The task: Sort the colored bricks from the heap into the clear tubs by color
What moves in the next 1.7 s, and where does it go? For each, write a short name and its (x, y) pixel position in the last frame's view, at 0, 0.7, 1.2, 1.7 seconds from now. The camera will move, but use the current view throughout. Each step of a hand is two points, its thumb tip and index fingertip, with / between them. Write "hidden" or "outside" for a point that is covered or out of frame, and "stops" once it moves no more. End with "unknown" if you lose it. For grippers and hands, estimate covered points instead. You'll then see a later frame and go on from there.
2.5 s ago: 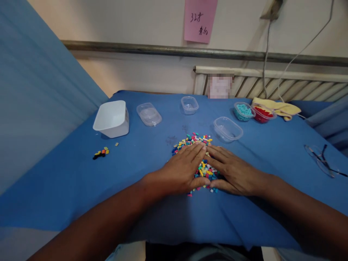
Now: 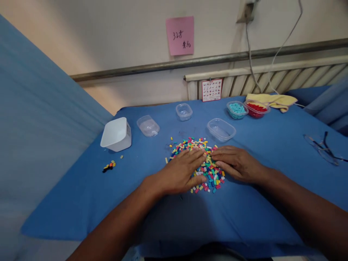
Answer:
left hand: (208, 183)/(210, 159) (203, 161)/(198, 145) (214, 187)/(214, 162) (195, 152)/(191, 140)
right hand: (218, 166)/(208, 163) (236, 150)/(235, 157) (232, 146)/(228, 136) (233, 143)/(226, 139)

